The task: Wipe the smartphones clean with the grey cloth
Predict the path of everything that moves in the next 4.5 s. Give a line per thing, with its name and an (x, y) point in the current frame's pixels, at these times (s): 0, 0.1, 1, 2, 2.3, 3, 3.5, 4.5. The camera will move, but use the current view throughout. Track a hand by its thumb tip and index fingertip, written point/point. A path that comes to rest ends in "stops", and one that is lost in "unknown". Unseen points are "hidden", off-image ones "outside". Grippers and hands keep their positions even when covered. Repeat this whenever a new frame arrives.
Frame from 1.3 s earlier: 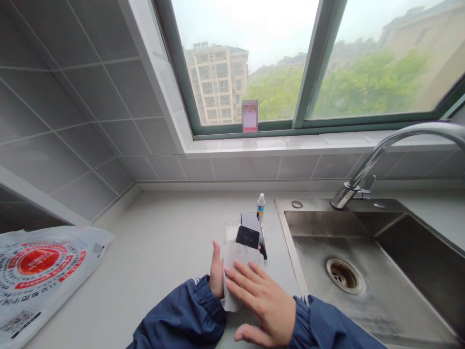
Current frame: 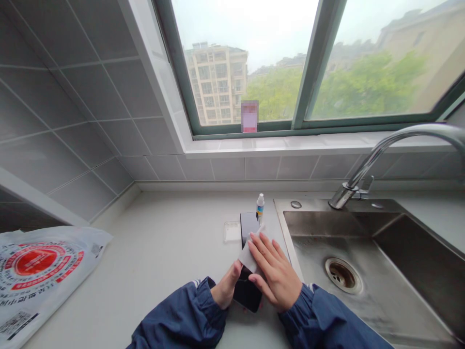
lilac smartphone: hidden hidden (241, 255) (244, 276) (243, 258) (247, 261) (250, 279) (238, 252)
grey cloth: (252, 252) (251, 253) (241, 263) (249, 256) (240, 268) (247, 258) (251, 251) (241, 262)
right hand: (252, 274)/(249, 244) (252, 274)/(250, 243) (241, 311)/(230, 273) (243, 293)/(239, 256) (235, 321)/(227, 276) (242, 298)/(234, 265) (251, 274)/(250, 244) (241, 306)/(230, 275)

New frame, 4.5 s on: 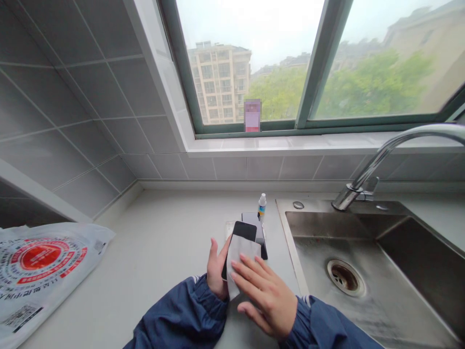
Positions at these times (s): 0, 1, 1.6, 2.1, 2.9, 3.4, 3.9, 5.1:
lilac smartphone: (240, 252) (249, 280) (250, 284) (251, 288) (252, 277) (247, 259) (248, 254) (247, 245)
grey cloth: (243, 262) (255, 249) (254, 261) (253, 261) (271, 262) (270, 259) (270, 260) (259, 252)
left hand: (216, 238)/(243, 231) (245, 256)/(263, 258) (249, 263)/(268, 256) (248, 279)/(266, 256) (248, 256)/(261, 241) (237, 242)/(257, 237) (237, 243)/(256, 241) (238, 249)/(239, 231)
right hand: (242, 306)/(231, 275) (255, 272)/(254, 243) (248, 294)/(243, 265) (254, 280)/(249, 257) (275, 245)/(267, 242) (270, 246)/(264, 243) (271, 246)/(265, 242) (250, 275)/(258, 242)

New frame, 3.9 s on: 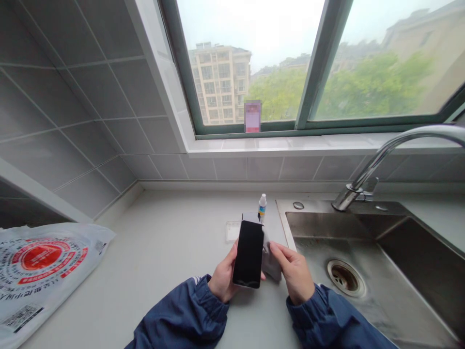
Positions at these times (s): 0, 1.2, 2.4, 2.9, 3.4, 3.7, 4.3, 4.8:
lilac smartphone: (248, 254) (248, 245) (248, 252) (244, 266) (231, 254) (228, 255) (246, 291) (243, 284)
grey cloth: (271, 260) (260, 252) (251, 287) (245, 310) (248, 297) (262, 262) (258, 246) (247, 269)
left hand: (238, 243)/(256, 241) (239, 249)/(240, 231) (240, 255)/(240, 232) (228, 258)/(250, 240) (221, 235)/(236, 236) (214, 232)/(236, 237) (236, 247)/(271, 281) (232, 240)/(259, 255)
right hand: (272, 246)/(265, 242) (251, 275)/(259, 242) (259, 275)/(247, 251) (261, 263)/(243, 262) (259, 260)/(244, 267) (267, 252)/(262, 249) (265, 265)/(256, 255) (242, 327)/(229, 287)

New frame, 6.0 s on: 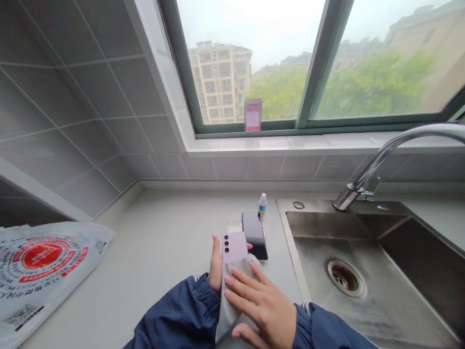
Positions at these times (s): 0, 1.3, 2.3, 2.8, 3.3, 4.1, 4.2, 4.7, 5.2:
lilac smartphone: (236, 268) (246, 287) (248, 294) (247, 289) (248, 288) (240, 275) (239, 273) (245, 290) (246, 289)
grey cloth: (237, 293) (242, 266) (246, 261) (244, 263) (244, 262) (238, 291) (238, 289) (244, 265) (244, 272)
left hand: (217, 236)/(248, 245) (232, 249)/(254, 247) (238, 252)/(259, 247) (235, 248)/(257, 248) (237, 248)/(259, 248) (226, 241)/(256, 258) (226, 241)/(256, 257) (235, 247)/(258, 249) (235, 245)/(260, 255)
right hand: (233, 333)/(224, 293) (240, 300)/(241, 258) (244, 291)/(245, 254) (242, 294)/(241, 257) (244, 291)/(241, 256) (236, 320)/(226, 286) (237, 318)/(227, 285) (242, 297)/(240, 259) (241, 302)/(236, 265)

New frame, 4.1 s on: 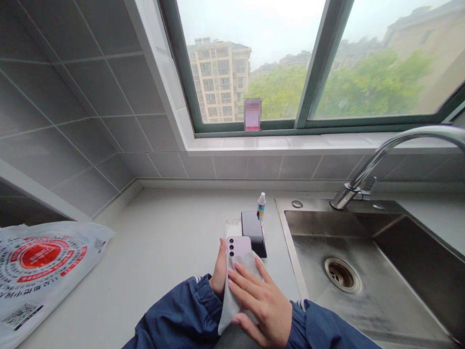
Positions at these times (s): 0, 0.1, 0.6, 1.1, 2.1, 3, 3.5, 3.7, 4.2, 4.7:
lilac smartphone: (240, 271) (239, 270) (245, 286) (246, 285) (245, 279) (246, 285) (243, 277) (237, 262) (237, 255) (251, 242)
grey cloth: (238, 287) (238, 286) (244, 263) (244, 269) (251, 251) (251, 252) (246, 253) (241, 263) (244, 261) (261, 248)
left hand: (226, 239)/(255, 256) (226, 239)/(255, 255) (235, 245)/(257, 246) (235, 242)/(260, 252) (234, 240)/(261, 248) (236, 244)/(259, 245) (229, 239)/(258, 248) (220, 235)/(249, 245) (222, 236)/(248, 244) (237, 243)/(244, 235)
right hand: (236, 315)/(226, 283) (237, 313)/(227, 282) (242, 293)/(240, 256) (241, 298)/(236, 262) (255, 276)/(246, 256) (246, 285)/(242, 255) (241, 302)/(233, 269) (237, 317)/(226, 289) (247, 292)/(234, 280) (264, 260)/(261, 243)

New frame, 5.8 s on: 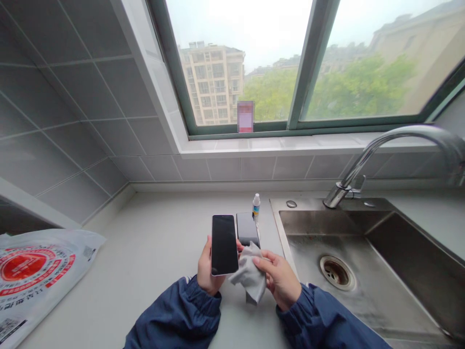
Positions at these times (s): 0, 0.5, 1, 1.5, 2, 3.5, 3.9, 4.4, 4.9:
lilac smartphone: (225, 244) (244, 279) (243, 277) (241, 275) (239, 261) (234, 256) (233, 256) (235, 259) (231, 254)
grey cloth: (251, 272) (253, 247) (251, 248) (241, 262) (240, 274) (239, 270) (242, 261) (242, 253) (237, 269)
left hand: (214, 235)/(237, 240) (240, 254)/(256, 255) (241, 257)/(253, 259) (228, 244)/(251, 250) (219, 240)/(248, 249) (216, 239)/(240, 235) (216, 239)/(240, 234) (218, 241)/(242, 237) (216, 239)/(242, 240)
right hand: (253, 258)/(250, 255) (250, 275)/(245, 250) (247, 274)/(243, 247) (236, 308)/(230, 268) (235, 319)/(224, 288) (239, 310)/(227, 289) (241, 293)/(231, 277) (241, 291)/(237, 257) (236, 313)/(229, 282)

